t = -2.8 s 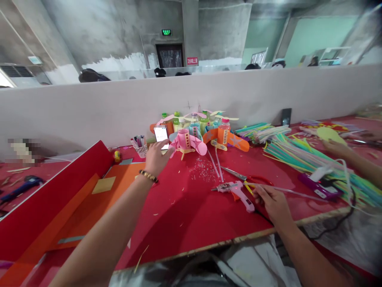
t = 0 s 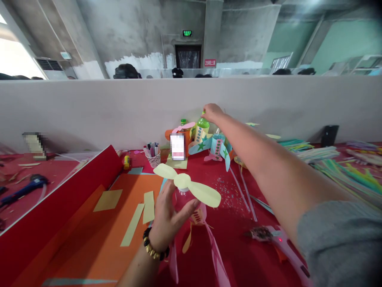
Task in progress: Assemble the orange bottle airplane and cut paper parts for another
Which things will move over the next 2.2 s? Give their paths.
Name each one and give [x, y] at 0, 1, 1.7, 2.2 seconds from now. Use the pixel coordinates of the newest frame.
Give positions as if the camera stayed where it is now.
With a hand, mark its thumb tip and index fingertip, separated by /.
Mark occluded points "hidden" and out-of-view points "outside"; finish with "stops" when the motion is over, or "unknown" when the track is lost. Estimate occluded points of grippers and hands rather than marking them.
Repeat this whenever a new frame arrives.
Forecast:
green bottle airplane with yellow wings: [201, 133] [208, 142] [196, 124] [202, 119]
right hand: [198, 117]/[202, 114] [209, 118]/[208, 117] [199, 100]/[196, 95] [205, 92]/[201, 88]

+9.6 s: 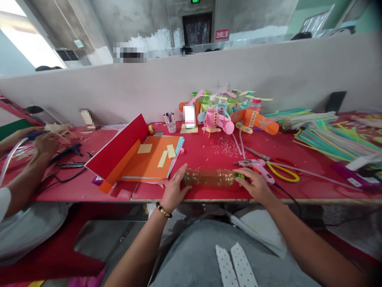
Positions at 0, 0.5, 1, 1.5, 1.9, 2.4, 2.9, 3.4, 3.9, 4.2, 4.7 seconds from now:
amber plastic bottle with green cap: [212, 178] [217, 167] stops
stack of colored paper sheets: [158, 162] [158, 162] [158, 160] [162, 163] [162, 163] [161, 163] [159, 157] [162, 156] stops
left hand: [188, 185]/[187, 165] [165, 176]/[160, 165] [162, 175]/[161, 172] [153, 172]/[151, 173] [152, 172]/[148, 177] [149, 172]/[146, 176] [170, 172]/[173, 162] [162, 165]/[166, 165] [169, 168]/[169, 163] [168, 165]/[174, 161] [169, 170]/[163, 163]

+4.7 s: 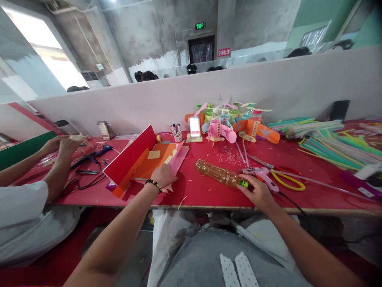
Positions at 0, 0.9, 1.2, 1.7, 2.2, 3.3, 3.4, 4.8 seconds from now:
light blue paper sheet: hidden hidden hidden hidden [156, 148] [143, 142] [146, 148] hidden
orange paper sheet: [156, 159] [156, 160] [157, 161] [152, 157] hidden [165, 164] [165, 164] [165, 153]
stack of colored paper sheets: [171, 162] [171, 161] [170, 162] [167, 155] [160, 158] [162, 180] stops
left hand: [176, 176]/[170, 170] [175, 174]/[170, 169] [176, 174]/[173, 169] [164, 167]/[162, 169] [155, 159]/[152, 167] [124, 147]/[123, 148] [127, 153]/[125, 153] [159, 153]/[156, 156]

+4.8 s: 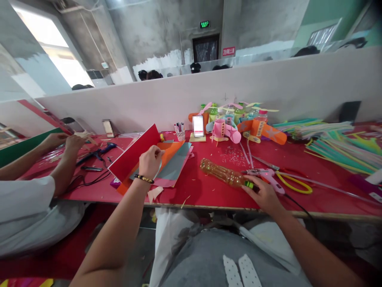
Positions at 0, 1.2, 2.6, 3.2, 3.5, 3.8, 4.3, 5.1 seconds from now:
light blue paper sheet: hidden hidden [163, 176] [167, 168] [155, 151] [149, 111] [164, 168] [154, 164]
orange paper sheet: [169, 151] [182, 154] [169, 157] [169, 157] [169, 157] [169, 157] [169, 157] [173, 148]
left hand: [163, 152]/[160, 155] [174, 163]/[172, 169] [166, 177]/[166, 173] [163, 169]/[159, 173] [135, 139]/[131, 140] [130, 111]/[124, 111] [187, 175]/[186, 173] [171, 172]/[176, 169]

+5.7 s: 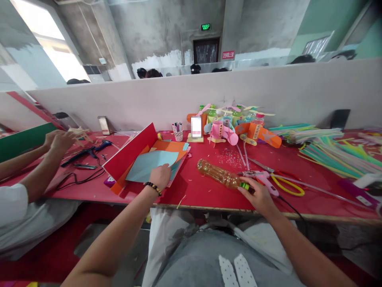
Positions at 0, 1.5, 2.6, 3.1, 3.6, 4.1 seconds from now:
stack of colored paper sheets: [172, 170] [165, 175] stops
left hand: [170, 172]/[169, 175] [162, 164]/[158, 166] [163, 183]/[168, 175] [172, 181]/[172, 174] [174, 172]/[181, 171] [179, 166]/[177, 167]

